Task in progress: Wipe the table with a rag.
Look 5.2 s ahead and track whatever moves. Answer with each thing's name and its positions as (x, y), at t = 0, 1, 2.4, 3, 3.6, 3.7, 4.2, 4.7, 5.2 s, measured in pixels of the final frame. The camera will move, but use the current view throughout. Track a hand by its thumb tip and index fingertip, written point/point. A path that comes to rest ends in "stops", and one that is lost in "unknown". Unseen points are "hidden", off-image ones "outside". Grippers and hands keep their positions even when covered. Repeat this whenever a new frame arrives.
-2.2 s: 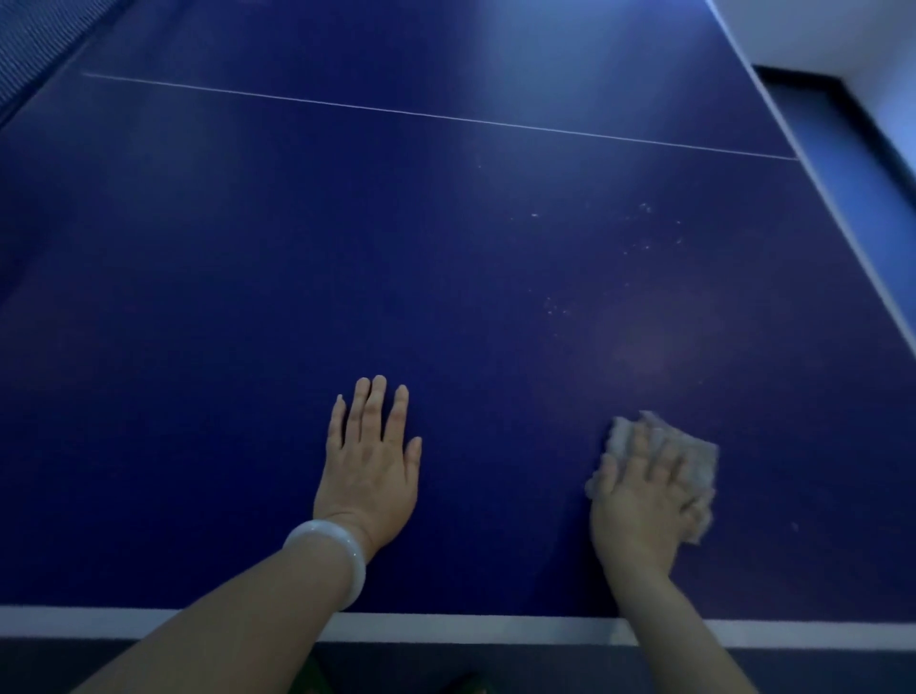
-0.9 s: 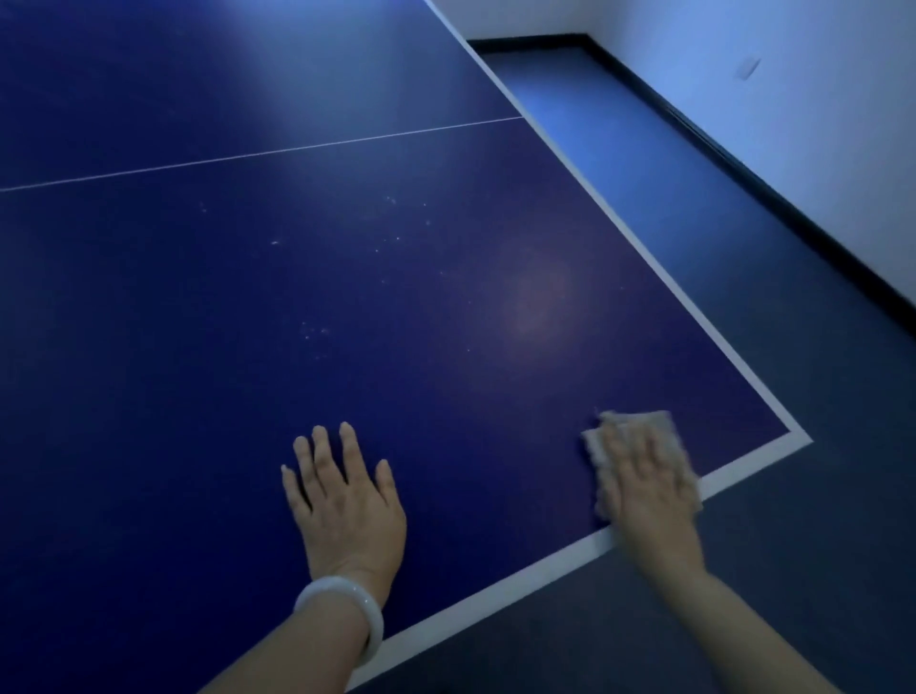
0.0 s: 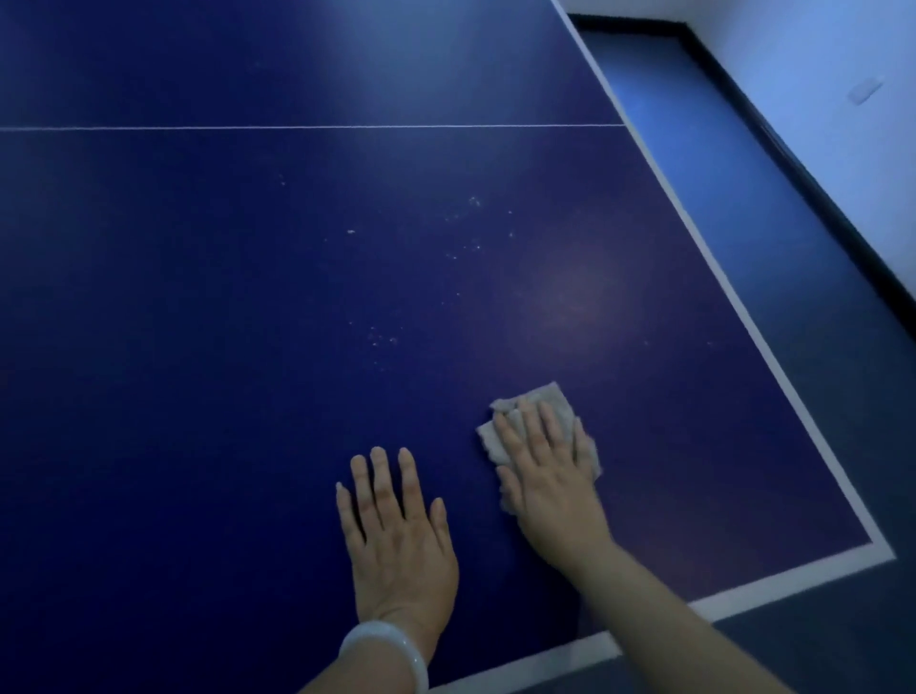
gray cleaning rag: (540, 441) (562, 477) (810, 514) (731, 435) (648, 399) (669, 359) (621, 369) (641, 415) (638, 413)
left hand: (435, 503)/(397, 467) (433, 496)/(394, 453) (575, 449)/(515, 417) (583, 450)/(517, 416) (585, 449)/(516, 423) (585, 449)/(516, 423) (583, 447)/(516, 418) (585, 449)/(520, 414) (391, 439)/(335, 409)
right hand: (508, 467)/(507, 415) (544, 531)/(527, 470) (791, 536)/(767, 491) (691, 446)/(698, 396) (625, 435)/(606, 389) (652, 388)/(623, 350) (606, 391)/(585, 350) (614, 424)/(611, 378) (613, 421)/(615, 372)

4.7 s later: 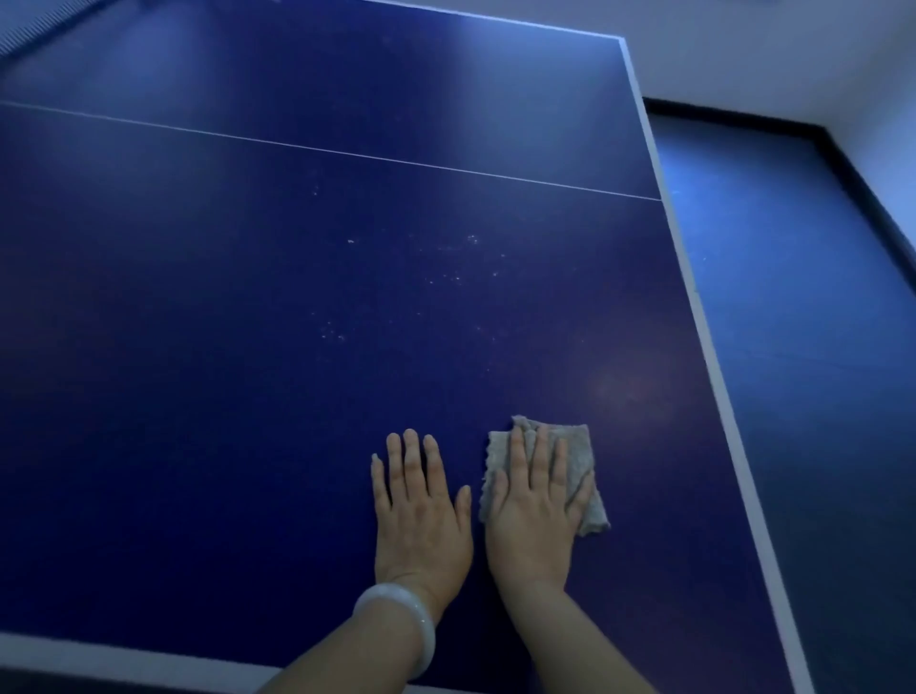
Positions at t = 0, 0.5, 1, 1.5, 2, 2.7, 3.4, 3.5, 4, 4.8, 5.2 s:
gray cleaning rag: (544, 475) (537, 470) (383, 440) (341, 406) (306, 334) (291, 293) (463, 378) (415, 418) (462, 440) (557, 453) (674, 411)
left hand: (462, 485)/(419, 434) (292, 418)/(262, 379) (249, 393)/(219, 359) (244, 396)/(222, 367) (247, 404)/(227, 381) (244, 396)/(208, 358) (241, 395)/(216, 361) (240, 395)/(219, 366) (329, 456)/(318, 408) (416, 475)/(362, 449) (416, 478)/(362, 457)
right hand: (510, 474)/(529, 430) (508, 470)/(530, 422) (346, 456)/(365, 408) (301, 420)/(316, 387) (279, 345)/(283, 307) (269, 314)/(264, 275) (436, 384)/(452, 344) (391, 435)/(391, 390) (427, 448)/(443, 403) (529, 474)/(521, 422) (644, 408)/(647, 369)

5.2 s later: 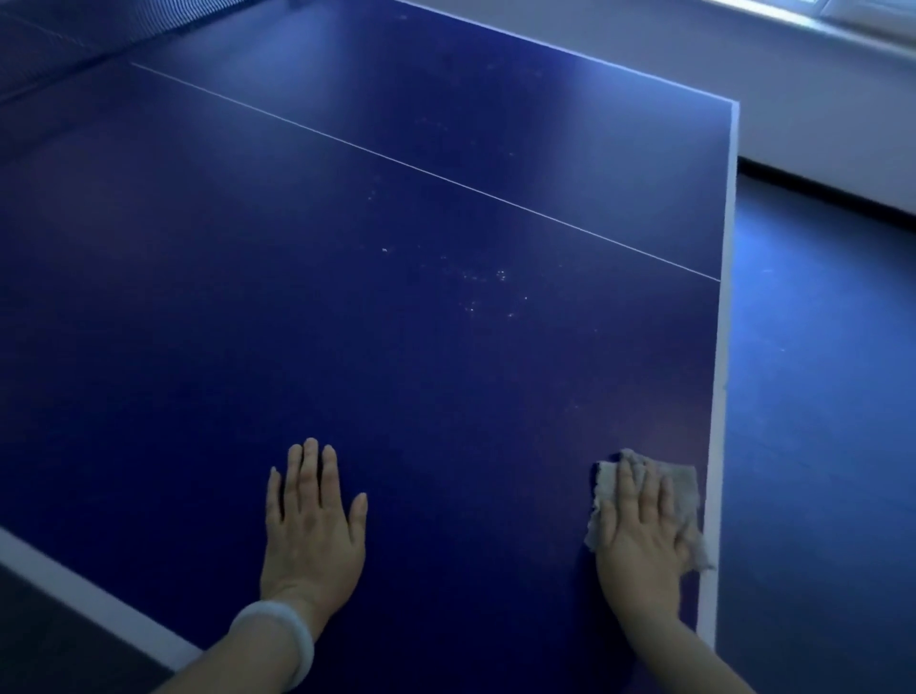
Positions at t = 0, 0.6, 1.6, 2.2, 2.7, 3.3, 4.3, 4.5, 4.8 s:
gray cleaning rag: (650, 512) (633, 505) (542, 343) (542, 276) (580, 325) (643, 411) (665, 283) (648, 346) (692, 294)
left hand: (358, 495)/(321, 457) (416, 470)/(359, 447) (424, 468)/(362, 453) (423, 468)/(361, 453) (423, 470)/(361, 455) (421, 472)/(360, 456) (543, 395)/(482, 396) (541, 396)/(480, 397) (534, 398)/(480, 397)
right hand: (617, 498)/(635, 458) (611, 520)/(592, 477) (517, 351)/(513, 314) (510, 281)/(512, 254) (555, 334)/(554, 297) (620, 431)/(601, 390) (639, 291)/(636, 256) (641, 370)/(612, 343) (668, 304)/(659, 273)

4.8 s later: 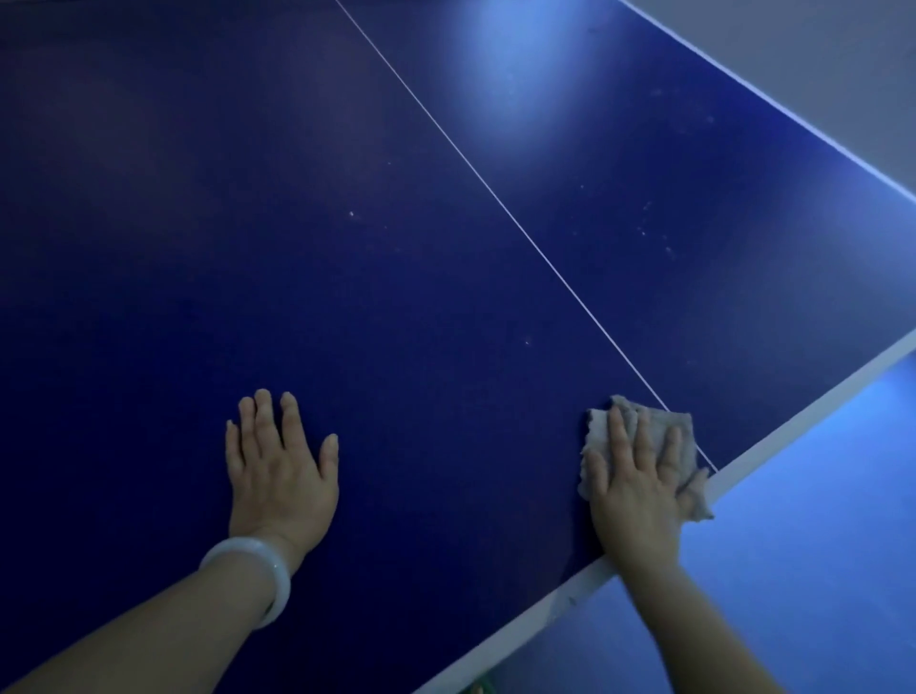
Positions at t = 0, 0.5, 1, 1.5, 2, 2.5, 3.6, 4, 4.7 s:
gray cleaning rag: (643, 458) (601, 532) (604, 507) (559, 348) (544, 336) (440, 350) (381, 156) (337, 206) (467, 208)
left hand: (327, 436)/(278, 396) (327, 437)/(276, 399) (327, 437)/(277, 397) (328, 434)/(281, 395) (324, 431)/(279, 397) (322, 426)/(290, 421) (280, 349)/(244, 354) (274, 336)/(228, 317) (275, 339)/(237, 335)
right hand: (601, 448)/(622, 405) (554, 534)/(576, 484) (558, 510)/(575, 455) (518, 346)/(536, 304) (503, 332)/(524, 293) (407, 373)/(408, 323) (352, 153)/(359, 130) (331, 245)/(290, 204) (437, 211)/(446, 178)

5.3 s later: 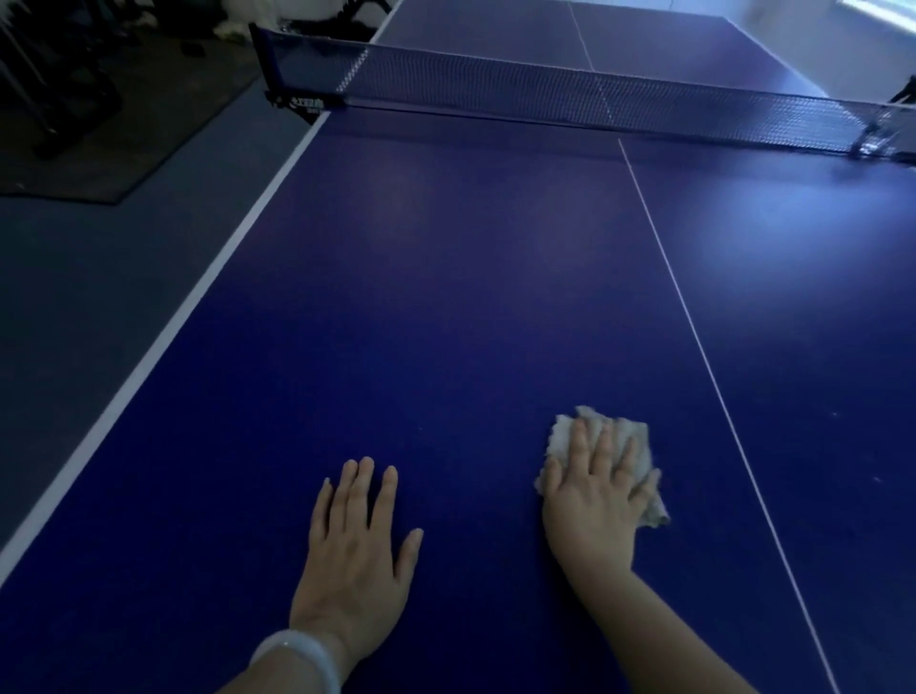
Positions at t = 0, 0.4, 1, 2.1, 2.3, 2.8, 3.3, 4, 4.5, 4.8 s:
gray cleaning rag: (601, 465) (560, 450) (406, 369) (574, 604) (575, 602) (610, 663) outside outside outside outside
left hand: (415, 523)/(385, 472) (309, 445)/(286, 408) (283, 436)/(257, 404) (280, 446)/(258, 411) (277, 492)/(257, 447) outside/(283, 639) outside/(285, 639) stops
right hand: (561, 456)/(594, 415) (527, 449)/(554, 403) (377, 407)/(366, 354) (525, 599)/(557, 536) (527, 592)/(558, 532) (553, 661)/(571, 584) outside/(638, 634) outside outside outside

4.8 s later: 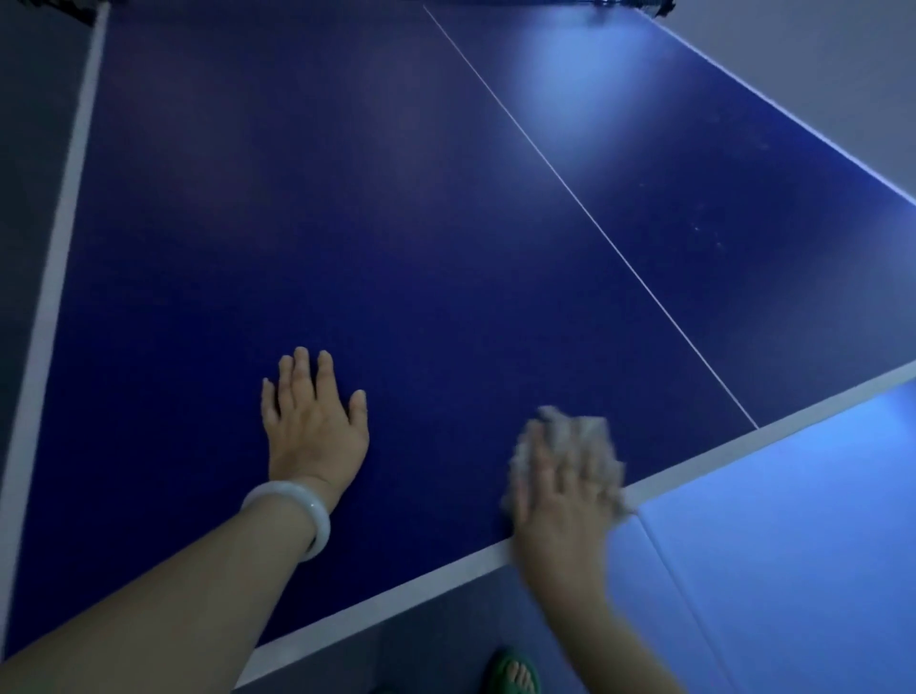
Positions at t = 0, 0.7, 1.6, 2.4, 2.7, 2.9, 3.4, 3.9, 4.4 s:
gray cleaning rag: (567, 465) (509, 366) (416, 491) (619, 458) (669, 431) (760, 393) (811, 374) (771, 354) (791, 331)
left hand: (356, 391)/(316, 352) (256, 502)/(231, 454) (255, 499)/(231, 450) (475, 445)/(460, 397) (585, 380)/(529, 353) (592, 387)/(527, 360) (590, 386)/(528, 360) (579, 392)/(526, 370) (579, 381)/(529, 370)
right hand: (527, 472)/(544, 423) (464, 376)/(481, 328) (386, 538)/(371, 478) (583, 479)/(576, 431) (640, 468)/(628, 416) (730, 404)/(722, 367) (786, 386)/(768, 355) (751, 372)/(734, 335) (769, 344)/(755, 311)

